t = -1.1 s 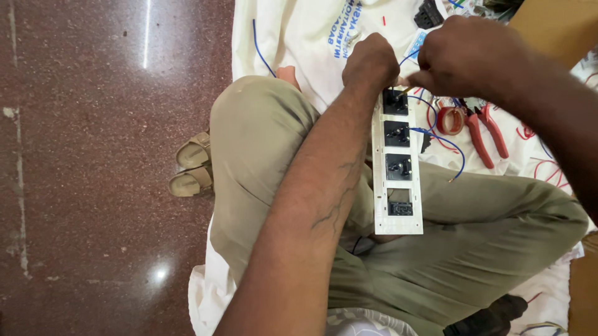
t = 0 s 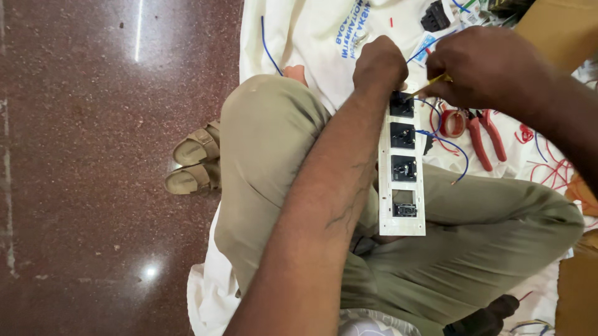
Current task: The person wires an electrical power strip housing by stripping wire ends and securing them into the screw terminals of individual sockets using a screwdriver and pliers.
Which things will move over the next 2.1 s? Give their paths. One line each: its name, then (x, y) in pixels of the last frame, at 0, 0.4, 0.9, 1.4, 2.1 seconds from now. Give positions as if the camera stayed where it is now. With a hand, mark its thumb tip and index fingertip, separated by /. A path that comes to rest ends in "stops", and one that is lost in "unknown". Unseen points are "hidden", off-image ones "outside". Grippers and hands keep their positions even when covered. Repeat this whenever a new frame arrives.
yellow screwdriver: (432, 84) (419, 90) (431, 87) (432, 85) (418, 97)
left hand: (399, 72)/(390, 58) (403, 67)/(388, 60) (387, 68)/(381, 64) (389, 73)/(384, 69) (388, 74)/(380, 70)
right hand: (420, 101)/(430, 81) (423, 87)/(447, 78) (430, 93)/(439, 84) (432, 102)/(445, 78) (445, 96)/(441, 85)

